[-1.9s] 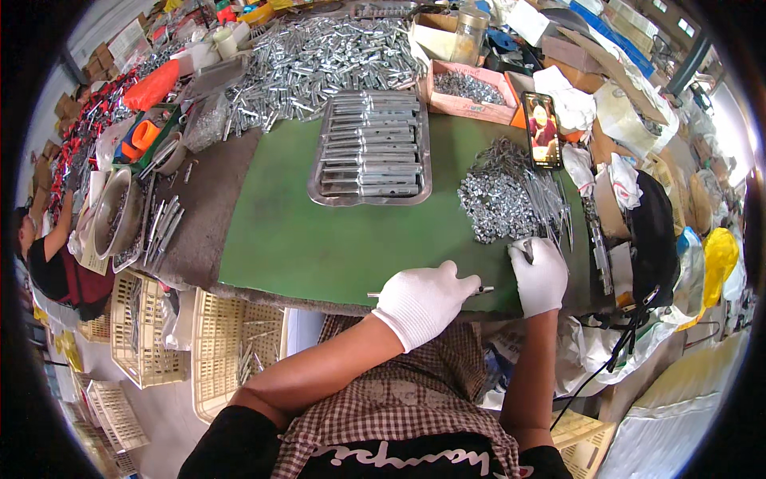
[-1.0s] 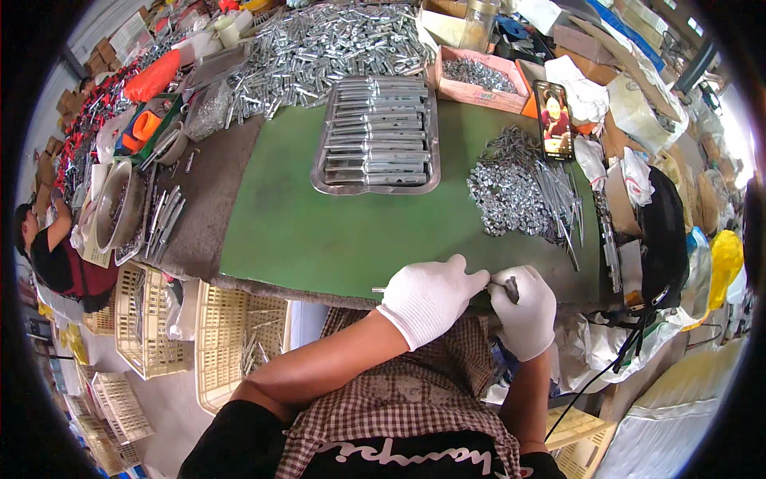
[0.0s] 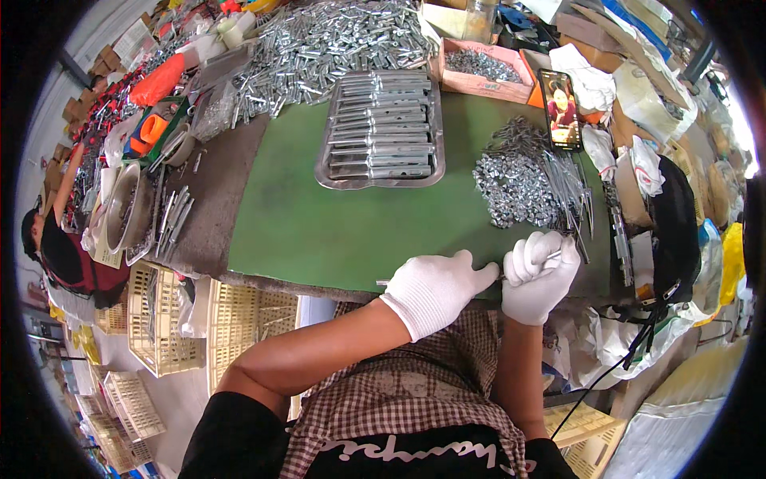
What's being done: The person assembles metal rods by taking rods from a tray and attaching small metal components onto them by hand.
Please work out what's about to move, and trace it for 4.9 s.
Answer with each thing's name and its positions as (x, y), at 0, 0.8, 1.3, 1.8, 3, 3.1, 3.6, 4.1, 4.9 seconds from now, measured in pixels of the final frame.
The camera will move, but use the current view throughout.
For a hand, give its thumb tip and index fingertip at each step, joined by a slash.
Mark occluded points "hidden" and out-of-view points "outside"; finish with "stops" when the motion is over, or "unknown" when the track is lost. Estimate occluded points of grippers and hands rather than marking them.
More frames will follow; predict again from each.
silver metal rod: (440, 281) (281, 325) hidden hidden hidden hidden hidden hidden hidden
silver metal rod: hidden hidden hidden hidden (463, 268) (464, 269) (465, 267) (443, 276) (443, 283)
small metal hand tool: (552, 255) (540, 246) (519, 245) (512, 249) (525, 265) (523, 268) (524, 268) (566, 212) (522, 278)
left hand: (466, 283)/(490, 266) (290, 331)/(282, 317) (394, 100)/(398, 85) (406, 96)/(399, 86) (460, 275)/(483, 262) (462, 275)/(483, 262) (466, 272)/(482, 264) (468, 278)/(478, 272) (468, 284)/(478, 273)
right hand: (572, 235)/(544, 266) (534, 242)/(523, 234) (509, 241)/(494, 232) (499, 248)/(486, 236) (510, 261)/(503, 274) (506, 268)/(503, 271) (503, 271)/(505, 266) (555, 213)/(556, 204) (501, 281)/(510, 274)

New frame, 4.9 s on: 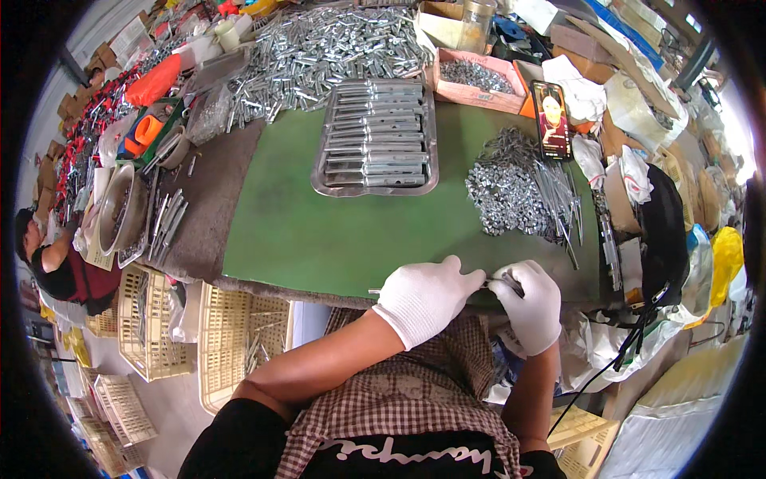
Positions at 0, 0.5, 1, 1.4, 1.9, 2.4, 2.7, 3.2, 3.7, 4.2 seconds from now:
small metal hand tool: (513, 284) (552, 228) (564, 238) (548, 238) (533, 238) (523, 283) (506, 289) (502, 287) (539, 258) (530, 284)
left hand: (461, 289)/(470, 279) (462, 287)/(469, 279) (462, 286)/(473, 278) (463, 286)/(471, 278) (460, 287)/(471, 278) (465, 286)/(472, 278) (464, 287)/(473, 279) (465, 292)/(485, 271) (468, 289)/(483, 272) (468, 286)/(470, 273)
right hand: (493, 287)/(501, 280) (541, 228)/(551, 218) (553, 232)/(556, 228) (537, 240)/(543, 230) (527, 237)/(532, 228) (507, 282)/(511, 276) (499, 285)/(501, 278) (498, 286)/(508, 283) (544, 242)/(525, 253) (539, 256)/(518, 290)

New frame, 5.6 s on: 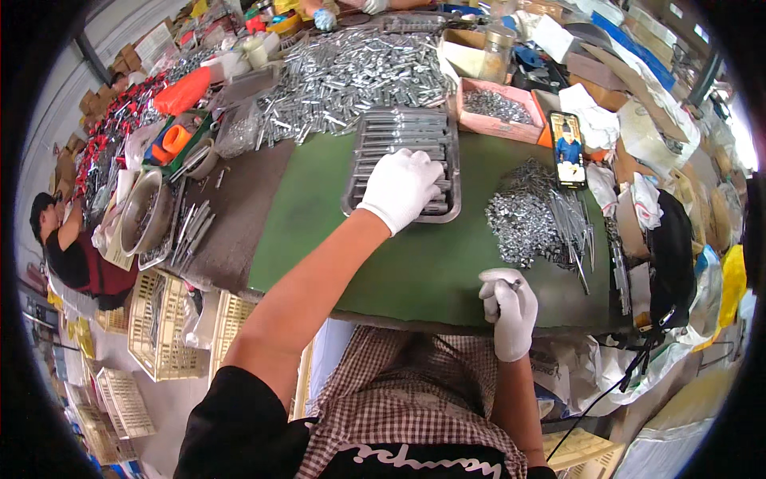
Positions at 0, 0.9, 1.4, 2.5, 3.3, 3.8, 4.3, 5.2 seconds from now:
silver metal rod: hidden (461, 286) (458, 292) (449, 300) (449, 300) (450, 308) stops
small metal hand tool: hidden (519, 285) (518, 297) (515, 219) (513, 223) (518, 309) (547, 271) (519, 309)
left hand: (433, 186)/(427, 179) (464, 301)/(470, 283) (462, 298)/(478, 293) (471, 305)/(481, 296) (471, 305)/(479, 296) (477, 310)/(485, 299) (474, 308)/(483, 301) (477, 311)/(490, 297)
right hand: (501, 283)/(487, 276) (510, 281)/(494, 280) (500, 302)/(501, 295) (515, 223)/(516, 215) (517, 226)/(516, 221) (503, 302)/(510, 299) (532, 272)/(538, 267) (501, 308)/(510, 305)

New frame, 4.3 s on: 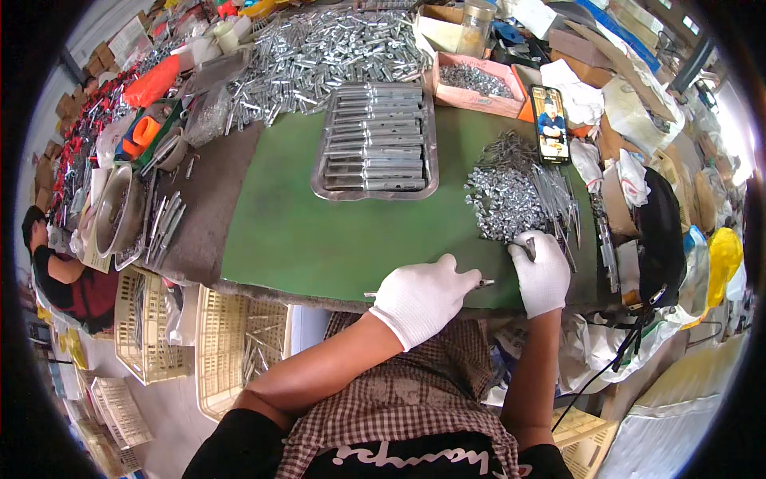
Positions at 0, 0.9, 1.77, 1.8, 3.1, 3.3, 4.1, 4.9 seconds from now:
silver metal rod: hidden hidden hidden hidden hidden hidden (445, 255) (450, 277)
small metal hand tool: (530, 248) (504, 288) (537, 268) (540, 269) (525, 253) (507, 254) (499, 260) (515, 273)
left hand: (456, 288)/(465, 281) (459, 291)/(472, 276) (453, 292)/(470, 276) (453, 293)/(470, 277) (359, 214)/(363, 195) (392, 162)/(388, 147) (452, 270)/(451, 257) (454, 283)/(466, 276)
right hand: (515, 248)/(522, 244) (484, 288)/(494, 284) (557, 249)/(527, 282) (560, 252)/(531, 286) (515, 249)/(496, 240) (496, 254)/(480, 248) (488, 261)/(470, 251) (502, 268)/(494, 284)

